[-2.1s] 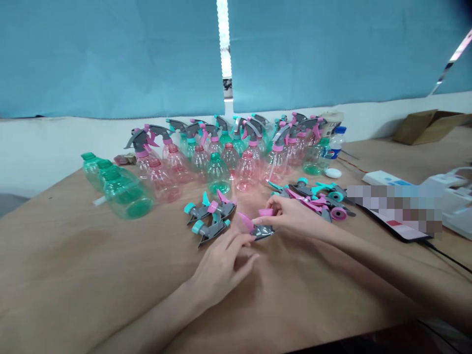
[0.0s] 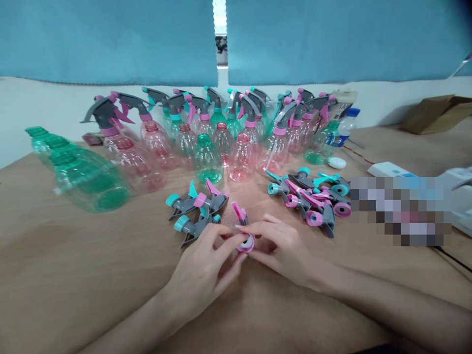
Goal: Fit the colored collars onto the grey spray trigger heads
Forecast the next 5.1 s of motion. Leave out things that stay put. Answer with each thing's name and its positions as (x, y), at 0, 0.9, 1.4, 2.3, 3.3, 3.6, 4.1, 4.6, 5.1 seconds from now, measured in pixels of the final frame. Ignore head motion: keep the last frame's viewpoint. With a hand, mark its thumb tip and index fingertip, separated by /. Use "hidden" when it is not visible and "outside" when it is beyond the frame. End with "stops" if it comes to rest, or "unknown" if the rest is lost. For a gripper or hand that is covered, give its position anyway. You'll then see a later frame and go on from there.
grey spray head with pink collar: (244, 235) (241, 239) (244, 233) (246, 231) (244, 236) (241, 244) stops
white gasket disc: (247, 243) (241, 246) (238, 249) (230, 237) (236, 240) (243, 250) (246, 249) stops
left hand: (237, 254)/(248, 239) (243, 254)/(247, 244) (239, 251)/(238, 254) (227, 237)/(232, 231) (228, 241)/(238, 231) (238, 248)/(237, 245) (241, 266)/(249, 254) (251, 290)/(254, 258) (254, 284)/(254, 258)
right hand: (245, 248)/(239, 233) (242, 250)/(238, 240) (241, 247)/(239, 235) (244, 243)/(241, 231) (243, 248)/(240, 234) (240, 262)/(239, 245) (241, 258)/(239, 240) stops

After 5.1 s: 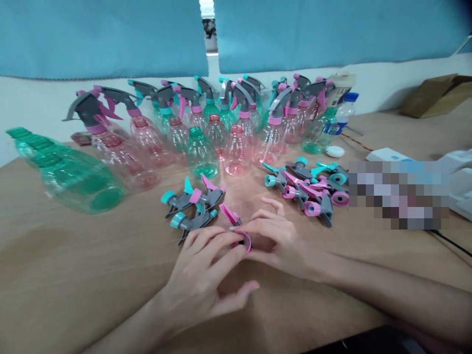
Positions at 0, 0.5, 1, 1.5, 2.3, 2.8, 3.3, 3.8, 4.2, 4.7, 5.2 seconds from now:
grey spray head with pink collar: (240, 236) (240, 234) (241, 234) (243, 229) (320, 185) (344, 197) stops
white gasket disc: (242, 241) (242, 240) (243, 240) (245, 232) hidden hidden hidden hidden hidden hidden hidden
grey spray head with pink collar: (209, 197) (209, 197) (209, 197) (209, 197) (207, 195) (214, 195) (260, 210) (253, 214) (254, 212) (252, 211) (254, 214)
white gasket disc: hidden hidden hidden hidden hidden (210, 196) (261, 210) (251, 214) (252, 212) (253, 213) (255, 219)
left hand: (251, 277)/(250, 252) (243, 261)/(239, 239) (241, 257)/(242, 236) (243, 262)/(248, 237) (204, 207)/(194, 193) (214, 204)/(210, 200) (270, 217)/(270, 205) (260, 223)/(252, 206) (259, 221)/(248, 209) (255, 221)/(257, 210) (253, 224)/(258, 215)
right hand: (239, 254)/(235, 236) (240, 250)/(235, 232) (241, 250)/(237, 234) (241, 246)/(237, 231) (309, 192)/(303, 176) (331, 205)/(324, 195) (278, 229)/(266, 210) (256, 222)/(249, 209) (259, 221)/(252, 210) stops

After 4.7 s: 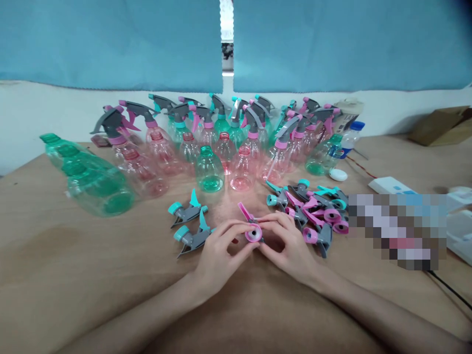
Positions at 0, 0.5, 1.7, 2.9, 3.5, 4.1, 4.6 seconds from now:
white gasket disc: (254, 234) (256, 239) (255, 234) (248, 245) (249, 237) (247, 231) (243, 227)
left hand: (255, 243)/(258, 232) (253, 245)/(258, 237) (253, 244)/(258, 232) (252, 247)/(250, 251) (254, 241)/(252, 240) (245, 239)/(244, 239) (245, 233)/(251, 229)

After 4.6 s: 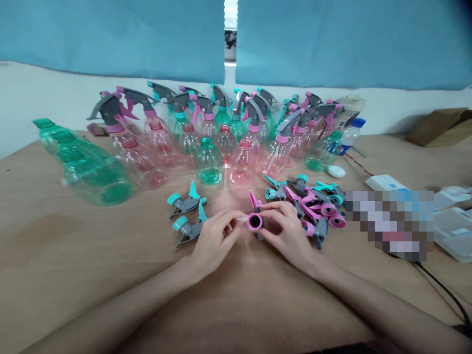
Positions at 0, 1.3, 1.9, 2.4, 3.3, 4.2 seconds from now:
white gasket disc: (241, 218) (243, 220) (251, 228) (252, 228) hidden hidden
left hand: (243, 224)/(249, 220) (241, 217)/(246, 220) (247, 225)/(245, 227) (251, 234)/(251, 233) (255, 243)/(261, 233) (259, 253)/(265, 240)

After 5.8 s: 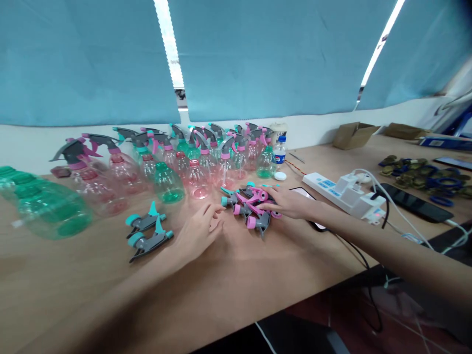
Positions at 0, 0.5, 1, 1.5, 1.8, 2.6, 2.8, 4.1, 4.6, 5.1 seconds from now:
grey spray head with teal collar: (150, 243) (150, 243) (143, 250) (147, 248) (170, 231) (211, 232) stops
white gasket disc: hidden hidden hidden hidden (165, 232) (211, 234) (216, 234) (211, 238) stops
grey spray head with teal collar: (144, 222) (144, 222) (144, 222) (138, 230) (147, 239) (152, 258) stops
left hand: (219, 220)/(222, 214) (142, 224)/(142, 219) (123, 249)/(125, 254) (128, 232)/(135, 220) (138, 247)/(143, 239) (204, 253)/(209, 236) (210, 250)/(216, 237) (209, 244)/(212, 237) (213, 245)/(212, 243) (213, 243)/(210, 249)
right hand: (259, 205)/(259, 191) (215, 213)/(220, 194) (127, 257)/(144, 241) (126, 264)/(144, 245) (160, 247)/(161, 233) (210, 241)/(203, 228) (214, 242)/(208, 230) (212, 243)/(206, 232) (213, 243)/(209, 239) (212, 246)/(207, 241)

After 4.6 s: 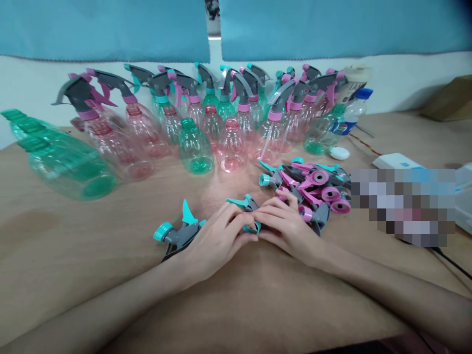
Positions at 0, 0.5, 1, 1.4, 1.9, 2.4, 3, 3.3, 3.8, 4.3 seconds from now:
grey spray head with teal collar: (251, 218) (253, 217) (258, 216) (265, 208) (264, 209) (260, 218) stops
white gasket disc: (252, 226) (251, 227) (251, 228) (252, 230) (251, 234) (249, 223) (254, 224) (258, 226) stops
left hand: (255, 235)/(252, 231) (254, 232)/(248, 237) (255, 235)/(243, 235) (255, 240)/(250, 224) (251, 233)/(247, 235) (247, 226)/(250, 218) (256, 236)/(247, 222) (259, 243)/(257, 230) (260, 254)/(263, 237) (259, 252)/(263, 236)
right hand: (253, 231)/(246, 224) (251, 235)/(244, 226) (260, 227)/(252, 216) (262, 223)/(258, 206) (261, 222)/(260, 211) (261, 230)/(255, 214) (258, 236)/(252, 221) (258, 236)/(252, 217) stops

